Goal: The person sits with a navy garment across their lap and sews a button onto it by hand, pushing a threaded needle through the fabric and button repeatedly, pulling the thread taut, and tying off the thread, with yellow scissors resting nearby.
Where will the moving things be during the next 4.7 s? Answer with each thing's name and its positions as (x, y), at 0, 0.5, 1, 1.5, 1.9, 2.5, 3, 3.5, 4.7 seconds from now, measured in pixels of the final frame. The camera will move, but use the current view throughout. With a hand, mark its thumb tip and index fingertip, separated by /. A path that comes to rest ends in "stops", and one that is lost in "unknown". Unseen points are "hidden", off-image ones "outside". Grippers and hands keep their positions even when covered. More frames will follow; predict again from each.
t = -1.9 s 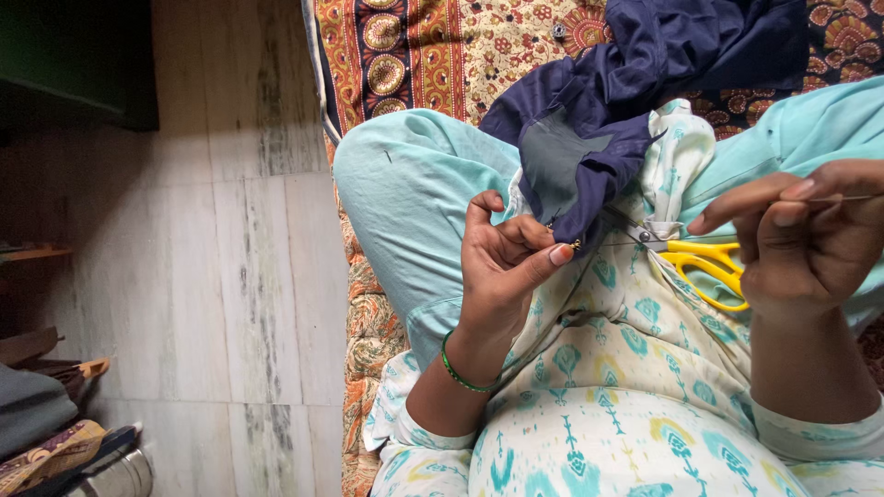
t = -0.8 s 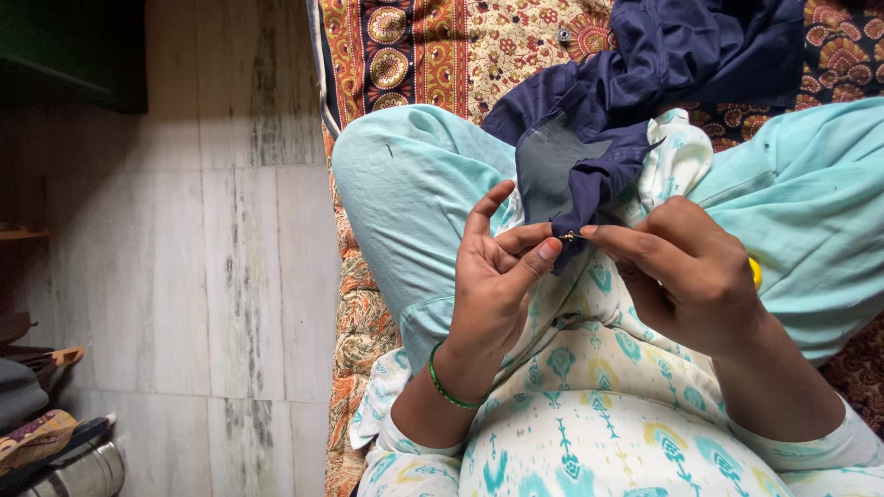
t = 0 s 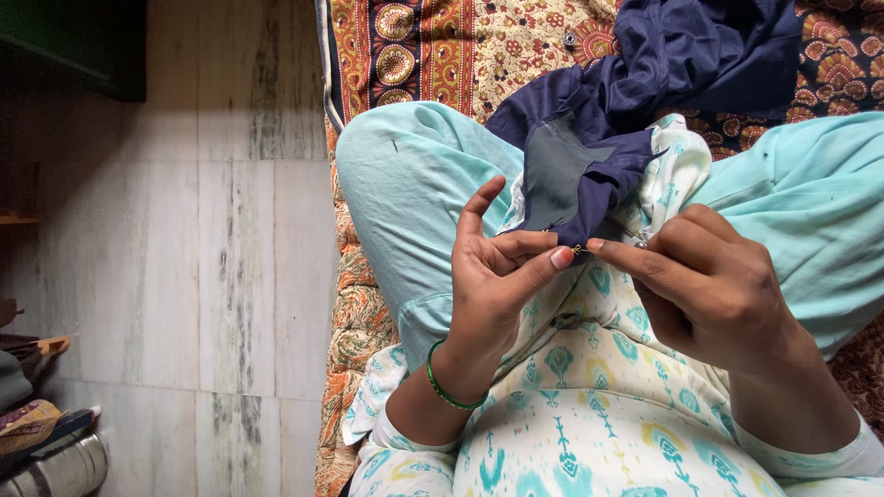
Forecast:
navy garment with grey lining: (612, 102) (617, 103) (618, 102) (624, 101) (619, 106) (625, 103) (628, 104) (630, 105) (621, 101)
threaded sewing needle: (587, 250) (595, 272) (602, 295) (605, 248) (594, 260) (603, 260) (608, 262) hidden hidden
left hand: (559, 254)/(503, 181) (561, 266)/(529, 185) (565, 284)/(574, 210) (571, 252)/(546, 196) (580, 268)/(508, 240) (571, 260)/(533, 189) (577, 267)/(519, 218) (577, 256)/(496, 273) (558, 244)/(494, 220)
right hand: (633, 263)/(597, 240) (635, 274)/(609, 259) (626, 295)/(622, 278) (592, 293)/(625, 263) (602, 288)/(607, 271) (601, 290)/(618, 258) (626, 279)/(623, 267) (596, 311)/(599, 298) (768, 202)/(789, 200)

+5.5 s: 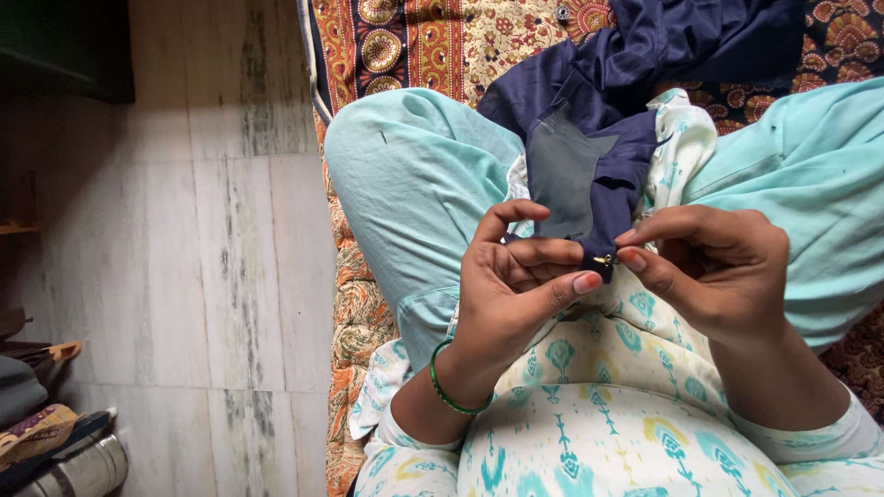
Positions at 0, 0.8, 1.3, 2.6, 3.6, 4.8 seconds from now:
threaded sewing needle: (617, 248) (626, 264) (627, 281) hidden (614, 272) (610, 278)
left hand: (579, 279)/(547, 212) (595, 290)/(598, 241) (594, 281)/(599, 259) (595, 291)/(580, 225) (577, 282)/(530, 199) (581, 282)/(545, 202)
right hand: (629, 256)/(633, 234) (637, 287)/(647, 255) (640, 284)/(645, 269) (679, 251)/(654, 219) (642, 295)/(631, 261) (649, 313)/(630, 279)

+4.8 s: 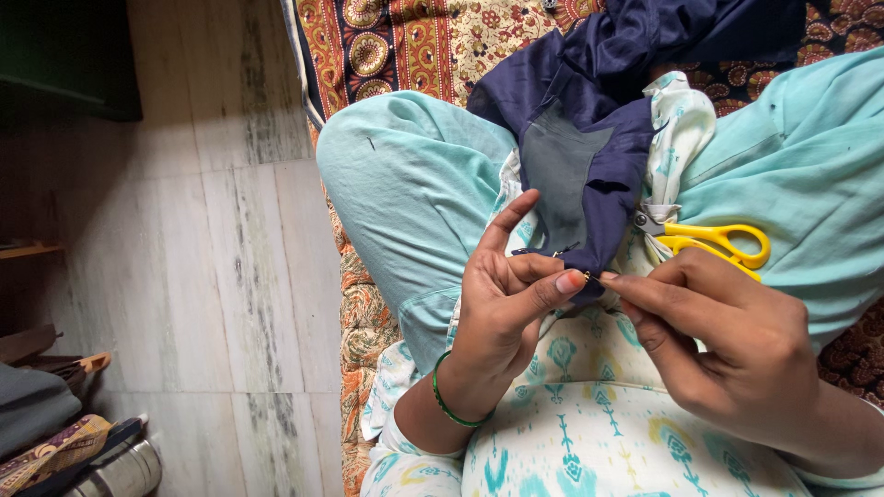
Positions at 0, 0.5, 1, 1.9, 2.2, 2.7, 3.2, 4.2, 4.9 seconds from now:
navy garment with grey lining: (601, 72) (604, 74) (606, 74) (598, 78) (601, 85) (597, 83) (593, 89) (599, 82) (589, 87)
threaded sewing needle: (597, 277) (610, 302) (623, 310) (596, 273) (580, 272) (580, 269) (579, 267) hidden hidden
left hand: (566, 284)/(532, 201) (571, 293)/(567, 224) (590, 303)/(594, 250) (571, 276)/(523, 233) (569, 260)/(555, 244) (559, 247)/(500, 198) (551, 240)/(505, 211) (552, 257)/(483, 179) (532, 243)/(474, 206)
right hand: (639, 311)/(616, 278) (633, 320)/(621, 303) (629, 319)/(649, 297) (608, 285)/(615, 267) (601, 278)/(605, 267) (595, 271)/(596, 235) (585, 270)/(587, 254) (636, 241)/(642, 229) (724, 204)/(756, 199)

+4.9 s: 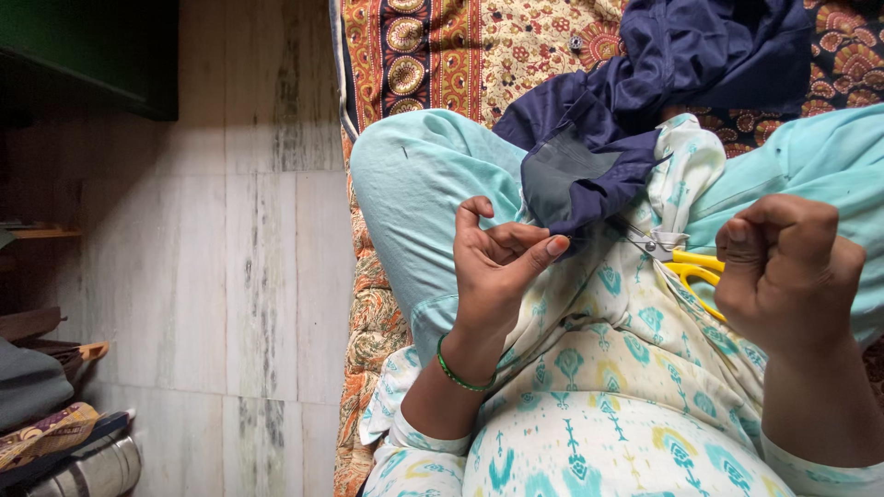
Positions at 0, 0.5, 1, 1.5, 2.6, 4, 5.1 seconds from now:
threaded sewing needle: hidden (599, 247) (602, 262) (608, 277) (602, 255) (601, 258) hidden
left hand: (553, 240)/(499, 205) (565, 266)/(533, 196) (570, 270)/(538, 197) (573, 279)/(557, 201) (576, 258)/(524, 218) (591, 258)/(528, 235) (581, 258)/(517, 245)
right hand: (731, 217)/(760, 213) (643, 253)/(618, 233) (654, 274)/(613, 248) (638, 277)/(625, 263) (599, 287)/(605, 269) (605, 258)/(625, 253) (656, 282)/(672, 275)

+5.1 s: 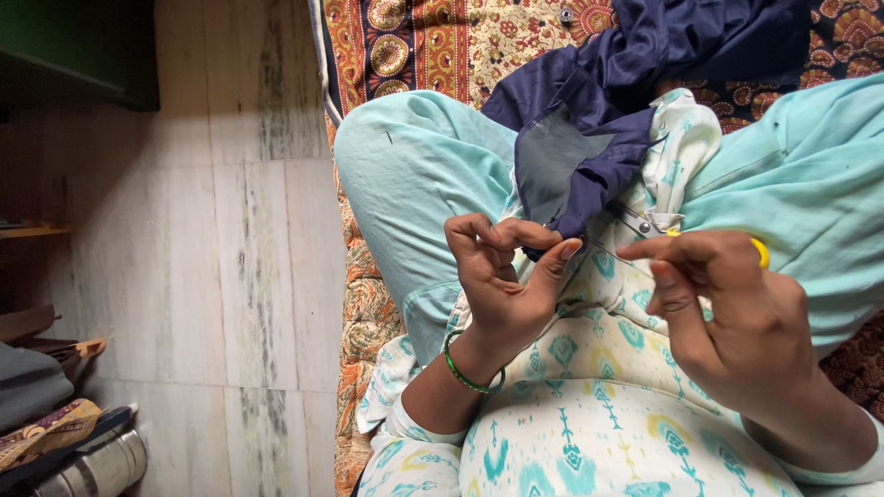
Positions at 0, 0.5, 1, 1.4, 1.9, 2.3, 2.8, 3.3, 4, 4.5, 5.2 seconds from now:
threaded sewing needle: hidden hidden (604, 242) (616, 264) (592, 254) (576, 248) (569, 277) (597, 300) hidden hidden hidden
left hand: (573, 249)/(507, 238) (565, 249)/(496, 238) (574, 260)/(507, 237) (570, 263)/(504, 232) (573, 258)/(508, 229) (554, 242)/(492, 221) (541, 232)/(476, 225) (536, 224)/(471, 229) (518, 200)/(462, 212) (508, 190)/(457, 203) (560, 266)/(543, 231)
right hand: (649, 272)/(665, 265) (612, 298)/(615, 271) (644, 245)/(634, 238) (723, 215)/(682, 225) (667, 234)/(670, 232) (561, 276)/(571, 247) (584, 298)/(571, 294) (618, 339)/(588, 310) (698, 329)/(670, 310) (727, 346)/(697, 311) (756, 112)/(784, 80)

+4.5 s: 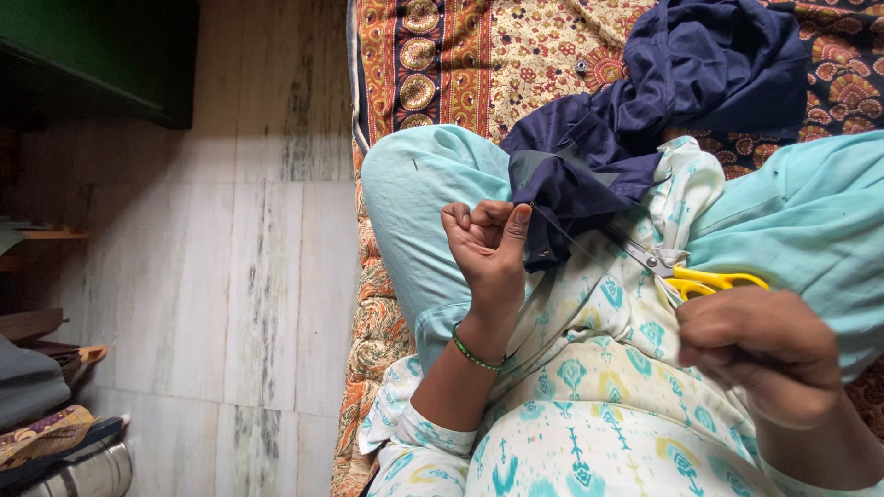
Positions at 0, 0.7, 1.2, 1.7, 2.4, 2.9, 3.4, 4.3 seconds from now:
threaded sewing needle: hidden hidden hidden hidden hidden (619, 255) (619, 266) (626, 276)
left hand: (528, 210)/(478, 219) (578, 280)/(563, 247) (589, 294)/(568, 234) (578, 238)/(537, 219) (569, 242)/(549, 225) (583, 259)/(568, 231) (585, 263)/(569, 228) (590, 272)/(566, 226)
right hand: (733, 366)/(706, 330) (762, 153)/(787, 125) (809, 97)/(799, 82) outside/(872, 115) (812, 150)/(815, 161) (652, 264)/(637, 238) (650, 277)/(634, 250) (657, 281)/(641, 258)

